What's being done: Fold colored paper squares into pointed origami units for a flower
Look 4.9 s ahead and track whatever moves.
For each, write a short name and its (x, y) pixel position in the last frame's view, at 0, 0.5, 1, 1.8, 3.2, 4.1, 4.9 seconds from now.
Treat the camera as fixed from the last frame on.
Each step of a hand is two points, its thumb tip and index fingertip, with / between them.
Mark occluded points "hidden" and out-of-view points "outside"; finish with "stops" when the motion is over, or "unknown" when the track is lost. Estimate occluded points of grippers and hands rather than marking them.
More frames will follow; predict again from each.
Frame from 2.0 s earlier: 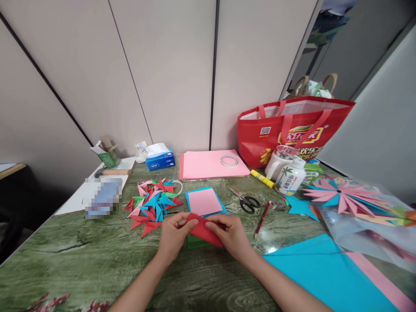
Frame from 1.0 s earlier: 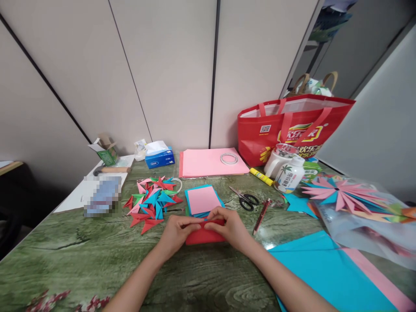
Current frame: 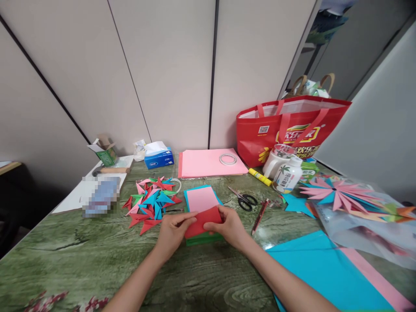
red paper square: (203, 222) (199, 216) (202, 217) (206, 219) (204, 214) (203, 216) (211, 205)
left hand: (194, 219)/(198, 214) (190, 214)/(192, 208) (192, 216)/(194, 210) (195, 219)/(195, 212) (203, 223)/(200, 224) (203, 225)/(201, 227) (190, 210)/(188, 209)
right hand: (203, 226)/(208, 219) (210, 218)/(214, 213) (203, 225)/(203, 218) (198, 229)/(198, 228) (204, 223)/(206, 221) (208, 217)/(211, 204) (216, 205)/(217, 201)

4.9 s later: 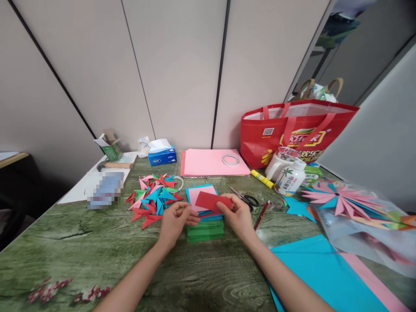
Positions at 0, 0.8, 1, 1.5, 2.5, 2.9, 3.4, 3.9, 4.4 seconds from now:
red paper square: (213, 203) (198, 209) (199, 209) (202, 213) (204, 205) (200, 213) (201, 216) stops
left hand: (193, 207)/(191, 206) (195, 208)/(189, 193) (196, 209)/(191, 193) (191, 208)/(184, 189) (188, 219)/(204, 204) (199, 215)/(191, 193) (198, 215)/(195, 213) (199, 216)/(196, 213) (201, 220)/(201, 211)
right hand: (219, 204)/(219, 199) (203, 223)/(202, 209) (204, 223)/(203, 208) (213, 213)/(210, 198) (213, 212)/(211, 214) (205, 224)/(209, 198) (205, 222)/(204, 210) (202, 217)/(203, 217) (203, 215)/(201, 216)

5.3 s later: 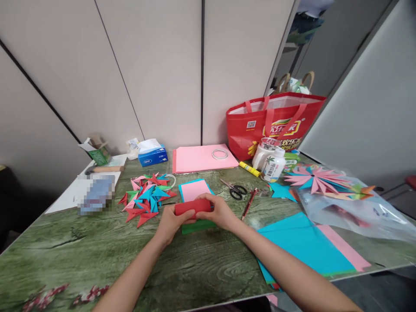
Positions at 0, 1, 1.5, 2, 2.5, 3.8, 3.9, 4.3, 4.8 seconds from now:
left hand: (195, 211)/(194, 208) (195, 210)/(193, 210) (195, 211)/(192, 215) (194, 210)/(191, 216) (190, 208)/(188, 211) (197, 218)/(195, 211) (197, 217)/(195, 210) stops
right hand: (196, 216)/(196, 203) (199, 217)/(199, 202) (196, 222)/(198, 211) (195, 220)/(199, 210) (197, 215)/(202, 209) (197, 215)/(196, 205) (197, 215)/(196, 205) (200, 212)/(198, 203) (201, 209)/(200, 201)

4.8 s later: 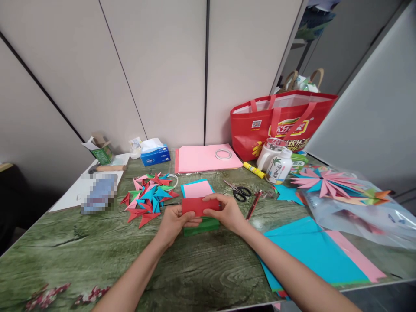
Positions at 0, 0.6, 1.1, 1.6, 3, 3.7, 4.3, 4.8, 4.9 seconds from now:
red paper square: (200, 207) (198, 210) (194, 203) (196, 197) (167, 184) (191, 206) (188, 193) (192, 198) (193, 195)
left hand: (198, 213)/(198, 210) (202, 217)/(195, 207) (197, 209)/(191, 205) (195, 204)/(191, 200) (159, 188)/(163, 179) (190, 229)/(195, 224) (187, 209)/(184, 206) (187, 213)/(186, 201) (189, 207)/(188, 197)
right hand: (204, 211)/(203, 203) (202, 218)/(201, 206) (212, 208)/(211, 197) (223, 188)/(221, 184) (178, 177)/(179, 175) (206, 211)/(196, 202) (192, 211)/(191, 189) (195, 214)/(202, 188) (197, 208)/(203, 186)

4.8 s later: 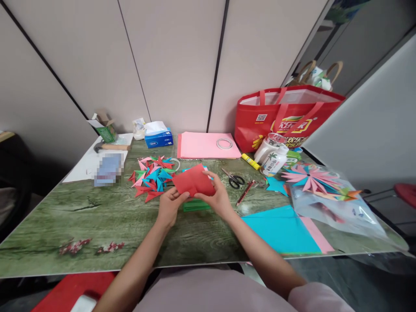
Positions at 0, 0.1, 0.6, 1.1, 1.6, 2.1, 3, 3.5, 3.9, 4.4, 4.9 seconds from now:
red paper square: (194, 182) (195, 179) (196, 176) (196, 178) (196, 178) (194, 178) (195, 178) (199, 177) (203, 173) (190, 180) (193, 177)
left hand: (189, 194)/(188, 184) (191, 189)/(190, 181) (194, 187)/(192, 180) (193, 186)/(192, 181) (194, 185)/(192, 181) (192, 184)/(190, 180) (192, 185)/(190, 181) (194, 186)/(194, 180) (192, 183)/(184, 173) (187, 184)/(189, 184) (187, 182)/(188, 175)
right hand: (196, 195)/(203, 174) (197, 190)/(204, 172) (198, 186)/(200, 183) (197, 191)/(198, 187) (197, 190)/(198, 187) (196, 187)/(211, 171) (198, 189)/(205, 174) (201, 185)/(205, 178) (205, 181)/(209, 176) (200, 185)/(203, 175) (203, 184)/(195, 180)

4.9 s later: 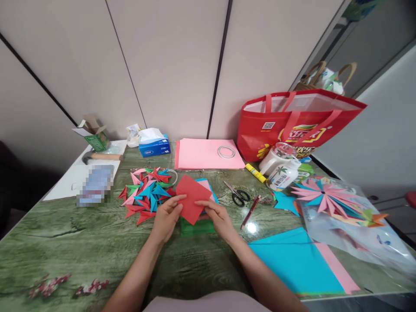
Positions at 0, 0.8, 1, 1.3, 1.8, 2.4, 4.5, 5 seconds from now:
red paper square: (192, 199) (200, 195) (200, 195) (201, 195) (201, 196) (199, 196) (195, 217) (200, 214)
left hand: (185, 206)/(187, 196) (195, 213)/(195, 199) (197, 215)/(196, 199) (196, 215)/(195, 199) (193, 211)/(196, 199) (196, 215)/(195, 200) (184, 210)/(187, 203) (187, 209)/(190, 202)
right hand: (204, 208)/(195, 204) (201, 210)/(206, 209) (201, 211)/(208, 208) (201, 211)/(208, 210) (202, 210)/(205, 210) (199, 217)/(202, 209) unknown

